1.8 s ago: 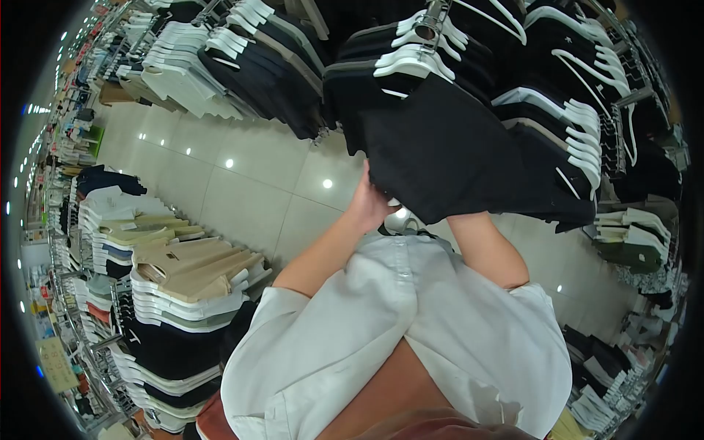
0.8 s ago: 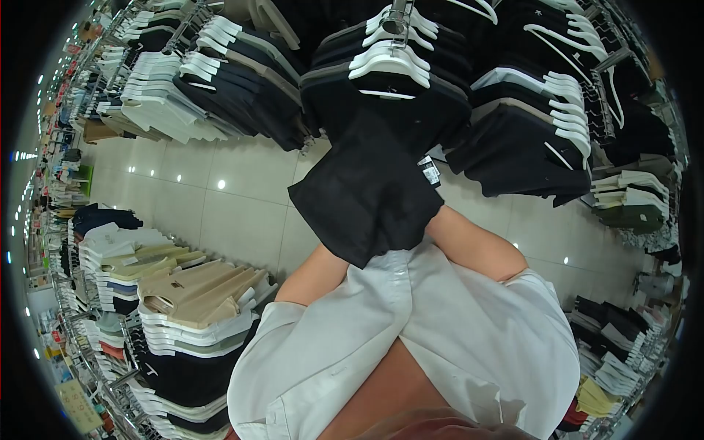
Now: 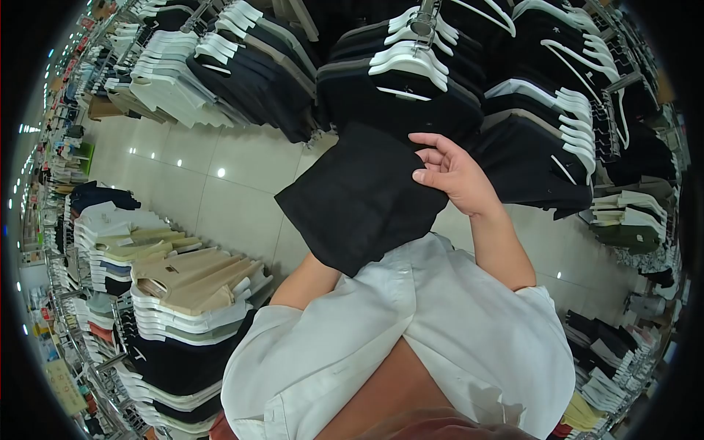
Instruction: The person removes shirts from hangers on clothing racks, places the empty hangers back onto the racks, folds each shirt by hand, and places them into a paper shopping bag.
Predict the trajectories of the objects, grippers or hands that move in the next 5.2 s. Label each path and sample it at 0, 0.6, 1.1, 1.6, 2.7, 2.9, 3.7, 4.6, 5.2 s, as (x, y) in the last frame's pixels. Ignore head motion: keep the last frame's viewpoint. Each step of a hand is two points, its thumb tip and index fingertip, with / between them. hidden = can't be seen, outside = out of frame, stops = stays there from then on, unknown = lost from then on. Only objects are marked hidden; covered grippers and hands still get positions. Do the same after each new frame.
black shirt: (363, 198) (345, 209) (313, 218) (286, 223) (254, 171) (241, 158) (185, 152) (130, 177) (105, 154)
left hand: (401, 195)/(399, 158) (384, 211)/(382, 174) (351, 228)/(344, 186) (314, 230)/(305, 203) (205, 190)/(222, 176) (213, 185)/(215, 165) (178, 170)/(177, 160) (127, 187)/(131, 180) (104, 164)/(104, 159)
right hand: (415, 174)/(408, 141) (399, 188)/(392, 176) (356, 203)/(352, 175) (335, 199)/(337, 164) (252, 149)/(240, 162) (242, 135)/(234, 151) (187, 140)/(188, 136) (128, 167)/(130, 164) (100, 150)/(91, 139)

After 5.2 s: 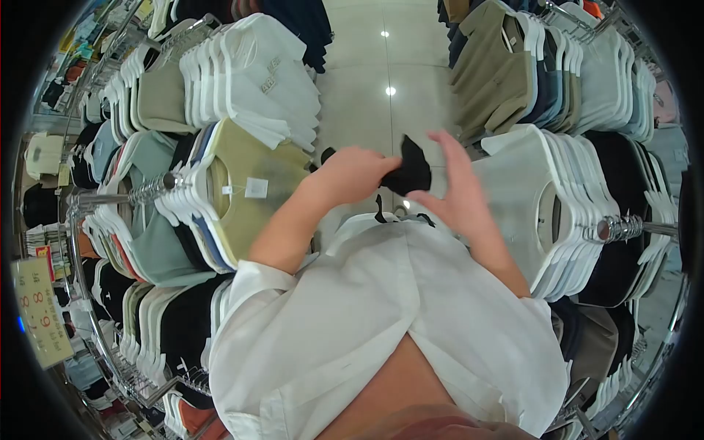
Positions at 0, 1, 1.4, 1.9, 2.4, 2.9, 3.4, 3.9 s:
black shirt: (405, 172) outside outside outside outside outside outside outside
left hand: (378, 180)/(390, 168) outside/(362, 1) outside outside outside outside outside outside
right hand: (414, 192)/(444, 127) outside outside outside outside outside outside outside

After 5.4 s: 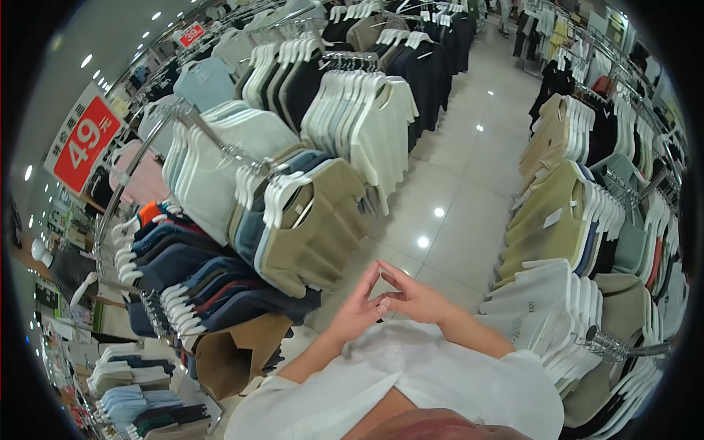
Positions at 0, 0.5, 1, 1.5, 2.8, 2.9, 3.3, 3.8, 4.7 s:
left hand: (385, 306)/(376, 265) (444, 197)/(443, 170) (453, 128)/(453, 116) (450, 96)/(445, 91) (447, 43)/(442, 37) (443, 42)/(438, 38) (444, 42)/(435, 38) (440, 37)/(430, 33) (418, 21)/(413, 16)
right hand: (383, 303)/(381, 262) (440, 195)/(448, 169) (453, 127)/(457, 117) (450, 98)/(447, 92) (448, 40)/(444, 38) (445, 38)/(440, 36) (436, 39)/(431, 36) (429, 37)/(422, 36) (399, 18)/(395, 13)

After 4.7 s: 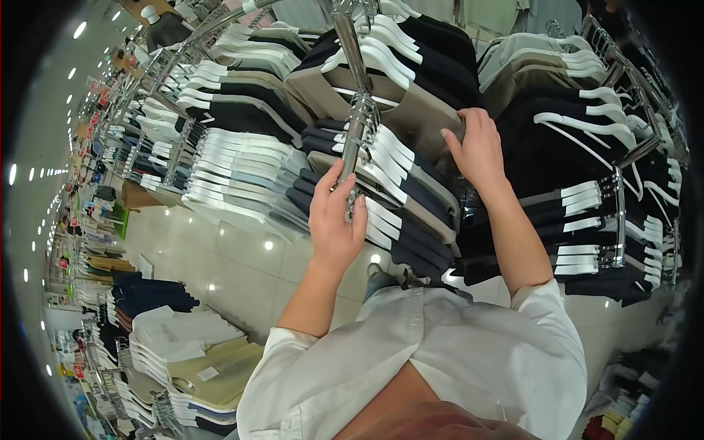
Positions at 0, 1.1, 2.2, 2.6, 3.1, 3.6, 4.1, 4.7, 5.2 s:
taupe shirt: (409, 119) (393, 116) (486, 313) (454, 416) (450, 383) (446, 369) (422, 372) (389, 358) (369, 344)
white plastic hanger: (368, 64) (386, 63) (553, 340) (459, 393) (453, 371) (448, 373) (421, 361) (390, 310) (363, 314)
left hand: (359, 198)/(351, 176) (360, 198)/(349, 179) (365, 284)/(329, 250) (394, 371)/(401, 341) (409, 366)/(402, 356) (409, 369)/(407, 361) (341, 352)/(342, 341) (330, 351)/(335, 337) (316, 341)/(312, 340)
right hand: (447, 132)/(461, 111) (436, 115)/(445, 108) (532, 397)/(546, 393) (498, 431)/(515, 422) (493, 403)/(505, 386) (468, 394)/(472, 379) (465, 372)/(468, 361) (459, 345)/(455, 324) (433, 335)/(421, 310)

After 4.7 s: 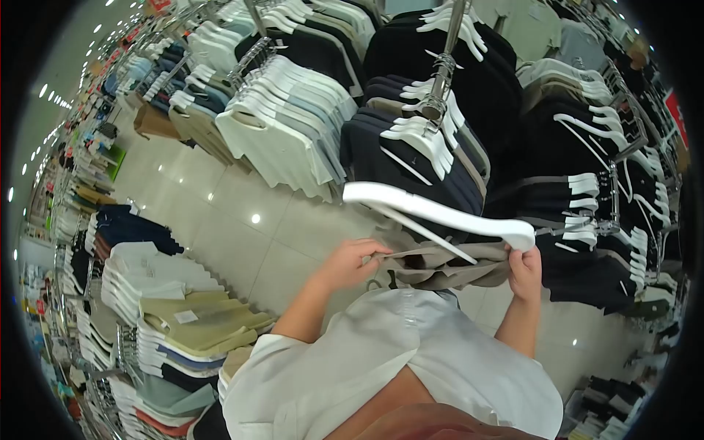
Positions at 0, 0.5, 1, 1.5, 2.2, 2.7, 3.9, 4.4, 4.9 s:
taupe shirt: (445, 267) (439, 239) (428, 230) (390, 249) (386, 237) (390, 219) (311, 266) (299, 253) (317, 237)
white plastic hanger: (451, 218) (432, 207) (554, 106) (491, 54) (453, 43) (465, 48) stops
left hand: (379, 264)/(388, 247) (374, 244)/(372, 239) (370, 247)/(362, 242) (369, 259)/(365, 252) (357, 244)/(360, 237) (363, 235)/(360, 232) (256, 258)/(253, 252) (245, 254)/(243, 253) (275, 230)/(278, 235)
right hand: (512, 250)/(505, 236) (508, 215)/(489, 204) (573, 135)/(563, 131) (515, 71)/(514, 70) (475, 44)/(482, 36) (405, 183)/(386, 167) (375, 248)/(371, 236) (350, 217)/(359, 207) (349, 191)/(350, 190)

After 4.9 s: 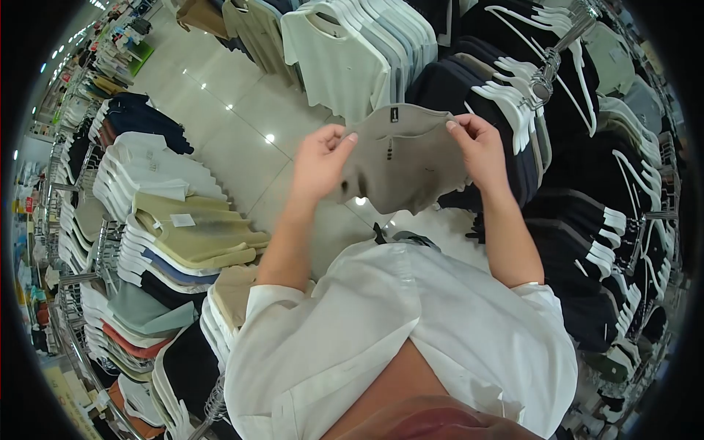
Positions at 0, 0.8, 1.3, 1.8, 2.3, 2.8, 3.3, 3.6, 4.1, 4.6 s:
taupe shirt: (398, 159) (426, 192) (486, 221) (509, 238) (507, 259) (499, 236) (486, 203) (475, 186) (447, 159) (478, 135)
left hand: (354, 135)/(352, 143) (430, 155)/(437, 161) (492, 180)/(490, 161) (522, 205)/(519, 198) (507, 243)/(509, 235) (479, 211)/(478, 206) (467, 218)/(470, 216) (447, 208)/(444, 208) (416, 127)/(420, 114) (433, 111)/(471, 82)
right hand: (448, 125)/(445, 125) (440, 168)/(444, 151) (489, 190)/(480, 177) (511, 253)/(525, 227) (528, 245)/(527, 240) (530, 225)/(531, 218) (511, 183)/(511, 173) (491, 196)/(491, 150) (487, 163)/(479, 152) (514, 164)/(503, 162)

